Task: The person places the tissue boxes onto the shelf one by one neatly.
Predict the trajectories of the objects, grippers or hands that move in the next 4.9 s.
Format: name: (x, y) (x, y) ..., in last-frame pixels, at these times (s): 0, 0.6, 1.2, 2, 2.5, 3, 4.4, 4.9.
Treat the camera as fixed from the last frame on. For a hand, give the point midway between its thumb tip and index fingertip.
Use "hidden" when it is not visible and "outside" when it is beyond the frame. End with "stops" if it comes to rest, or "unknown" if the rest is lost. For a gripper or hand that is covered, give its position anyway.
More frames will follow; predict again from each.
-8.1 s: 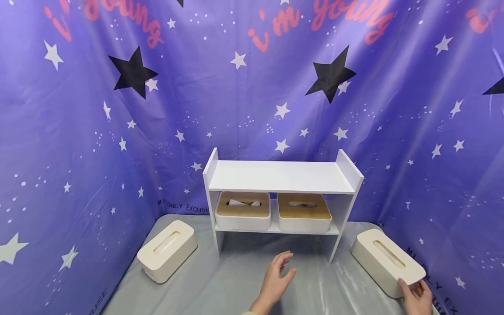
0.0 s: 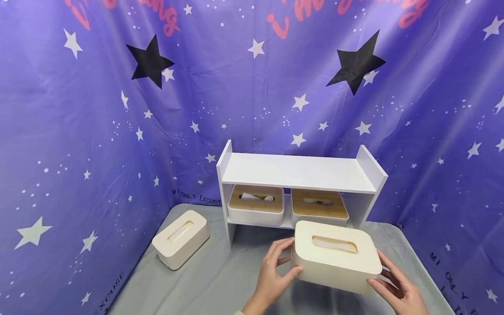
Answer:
cream tissue box: (335, 255) (329, 248) (321, 239) (309, 226) (300, 214) (292, 191) (269, 162) (264, 161)
left hand: (303, 254) (296, 249) (287, 242) (273, 230) (263, 218) (256, 194) (240, 164) (236, 168)
right hand: (379, 266) (373, 258) (368, 249) (356, 234) (348, 220) (339, 195) (306, 163) (301, 163)

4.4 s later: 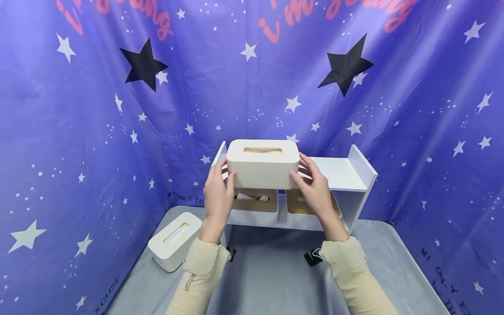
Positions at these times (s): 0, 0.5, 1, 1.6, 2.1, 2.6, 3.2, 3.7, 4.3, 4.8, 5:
cream tissue box: (262, 163) (258, 161) (254, 159) stops
left hand: (234, 165) (230, 168) (233, 174) (239, 185) (236, 195) (217, 204) (193, 212) (174, 223) (157, 237) (153, 247) (154, 249)
right hand: (299, 163) (294, 163) (289, 162) (288, 166) (289, 177) (283, 192) (267, 208) (260, 216) (256, 229) (256, 239) (256, 241)

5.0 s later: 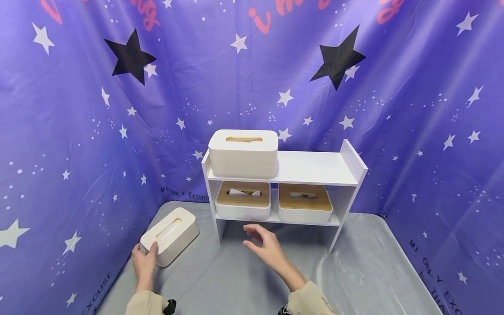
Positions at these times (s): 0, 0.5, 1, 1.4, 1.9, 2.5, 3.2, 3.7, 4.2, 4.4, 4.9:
cream tissue box: (170, 236) (170, 237) (170, 240) (173, 243) (174, 247) (179, 252) (183, 257) (186, 257) (190, 259) (193, 259) (199, 262)
left hand: (146, 245) (147, 248) (143, 250) (142, 249) (145, 250) (150, 250) (157, 252) (165, 254) (171, 264) (173, 266) (179, 267)
right hand: (248, 237) (246, 241) (241, 245) (237, 247) (230, 248) (220, 255) (213, 262) (215, 260) (219, 258) (221, 258) (228, 259)

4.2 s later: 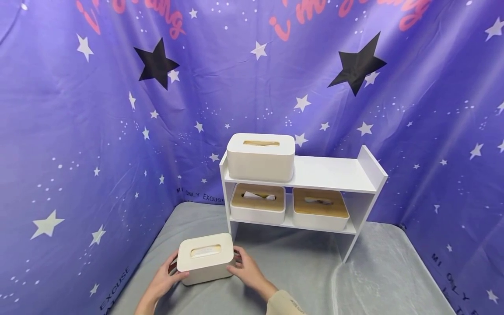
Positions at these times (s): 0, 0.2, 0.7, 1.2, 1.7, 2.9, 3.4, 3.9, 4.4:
cream tissue box: (206, 258) (208, 258) (214, 261) (219, 259) (224, 258) (241, 253) (248, 251) (254, 252) (261, 251)
left hand: (186, 263) (187, 265) (193, 266) (197, 262) (203, 260) (219, 253) (225, 251) (232, 252) (237, 251)
right hand: (232, 259) (234, 260) (241, 261) (246, 258) (253, 257) (271, 254) (280, 253) (287, 253) (293, 253)

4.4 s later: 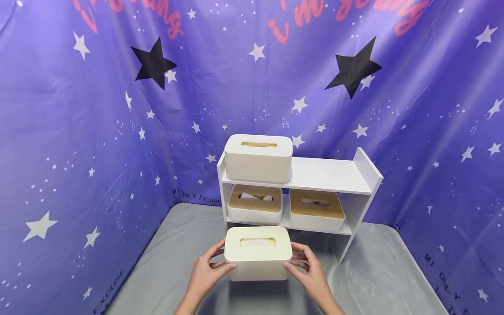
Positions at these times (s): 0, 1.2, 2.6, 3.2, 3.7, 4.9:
cream tissue box: (258, 252) (271, 247) (293, 226) (306, 213) (322, 196) (337, 177)
left hand: (234, 252) (246, 245) (266, 223) (276, 209) (290, 193) (310, 172)
right hand: (291, 254) (305, 250) (333, 234) (350, 221) (371, 203) (385, 178)

